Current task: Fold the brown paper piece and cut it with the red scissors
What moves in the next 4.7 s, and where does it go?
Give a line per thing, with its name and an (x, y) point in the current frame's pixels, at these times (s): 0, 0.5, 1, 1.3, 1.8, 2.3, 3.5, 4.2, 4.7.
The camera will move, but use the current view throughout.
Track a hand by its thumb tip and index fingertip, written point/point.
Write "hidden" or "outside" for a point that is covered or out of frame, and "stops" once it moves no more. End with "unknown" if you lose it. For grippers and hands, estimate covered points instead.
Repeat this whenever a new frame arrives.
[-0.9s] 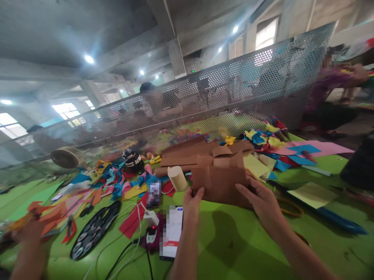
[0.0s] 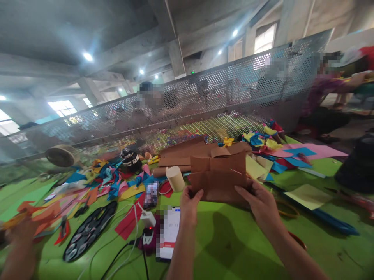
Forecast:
brown paper piece: (219, 181) (218, 180) (218, 180) (218, 180) (222, 191) (230, 224) (230, 223) (230, 225) (230, 227)
left hand: (204, 190)/(197, 188) (202, 189)/(197, 189) (202, 188)/(197, 189) (202, 188)/(197, 189) (206, 200)/(201, 199) (209, 235)/(206, 231) outside/(246, 252) outside/(248, 255) outside/(231, 256)
right hand: (234, 186)/(236, 185) (234, 185)/(239, 189) (235, 184)/(236, 186) (236, 184)/(236, 185) (239, 193)/(247, 201) (247, 226)/(255, 236) (254, 231)/(253, 214) outside/(251, 263) outside/(251, 262)

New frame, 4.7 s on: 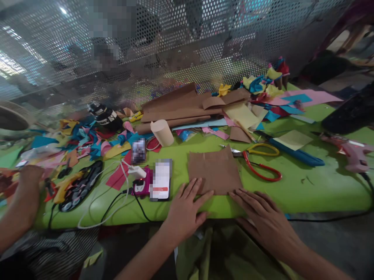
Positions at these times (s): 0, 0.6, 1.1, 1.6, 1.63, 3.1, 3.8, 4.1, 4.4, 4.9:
brown paper piece: (214, 171) (223, 184) (224, 185) (208, 166) (209, 164) (215, 131) (222, 133) (211, 165) (207, 171) (210, 171)
left hand: (207, 212)/(213, 191) (200, 217)/(202, 199) (229, 217)/(229, 193) (187, 179)/(189, 176) (187, 176)/(189, 172) (217, 142)/(215, 142) (204, 144)/(206, 149) (201, 190)/(211, 197) (225, 227)/(222, 198) (225, 221)/(219, 192)
right hand: (239, 212)/(230, 193) (257, 216)/(241, 210) (261, 218)/(243, 215) (272, 177)/(266, 165) (265, 177)/(259, 164) (242, 128)/(241, 134) (240, 138)/(243, 142) (226, 158)/(230, 162) (223, 164)/(225, 167) (227, 164)/(229, 167)

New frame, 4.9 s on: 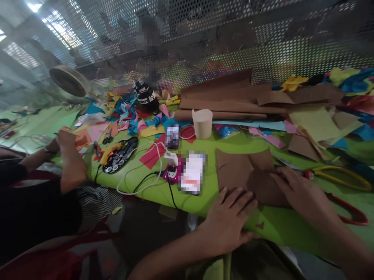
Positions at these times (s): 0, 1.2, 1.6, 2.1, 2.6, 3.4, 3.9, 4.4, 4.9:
brown paper piece: (248, 176) (246, 175) (247, 174) (254, 199) (249, 208) (258, 184) (264, 183) (260, 182) (255, 180)
left hand: (260, 236)/(257, 202) (260, 228)/(257, 202) (248, 231)/(250, 202) (229, 232)/(233, 208) (266, 278)/(271, 260) (259, 197)/(260, 189) (265, 195)/(257, 189) (225, 195)/(215, 177) (263, 240)/(263, 208)
right hand: (273, 175)/(273, 178) (263, 219)/(249, 197) (282, 228)/(273, 202) (290, 241)/(285, 231) (291, 246)/(274, 235) (316, 202)/(310, 197) (305, 193)/(304, 205) (290, 184)/(292, 194) (282, 185)/(283, 193)

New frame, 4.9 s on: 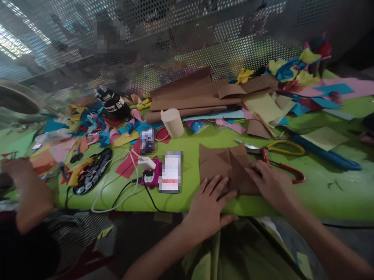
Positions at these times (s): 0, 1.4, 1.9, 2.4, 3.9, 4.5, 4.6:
brown paper piece: (227, 168) (228, 170) (240, 182) (226, 187) (209, 153) stops
scissors with red and yellow handles: (274, 157) (274, 157) (274, 157) (274, 157) (286, 157) (275, 164) (273, 164)
left hand: (239, 220)/(236, 191) (231, 221)/(233, 195) (216, 221)/(216, 192) (235, 227)/(242, 215) (218, 167)/(216, 165) stops
right hand: (246, 167)/(251, 174) (240, 211)/(227, 193) (262, 219)/(247, 212) (263, 220)/(246, 215) (292, 159)/(278, 150) (273, 169)/(249, 157) (269, 173)/(250, 159)

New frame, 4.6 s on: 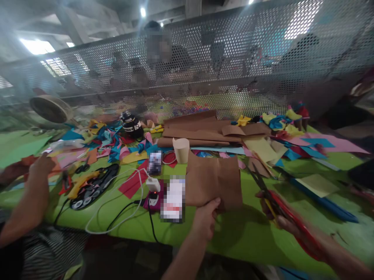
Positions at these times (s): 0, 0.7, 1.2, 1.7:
scissors with red and yellow handles: (276, 203) (267, 206) (267, 204) (273, 206)
right hand: (273, 213)/(254, 195) (261, 209)/(247, 193) (257, 207)/(247, 197) (262, 210)/(254, 202)

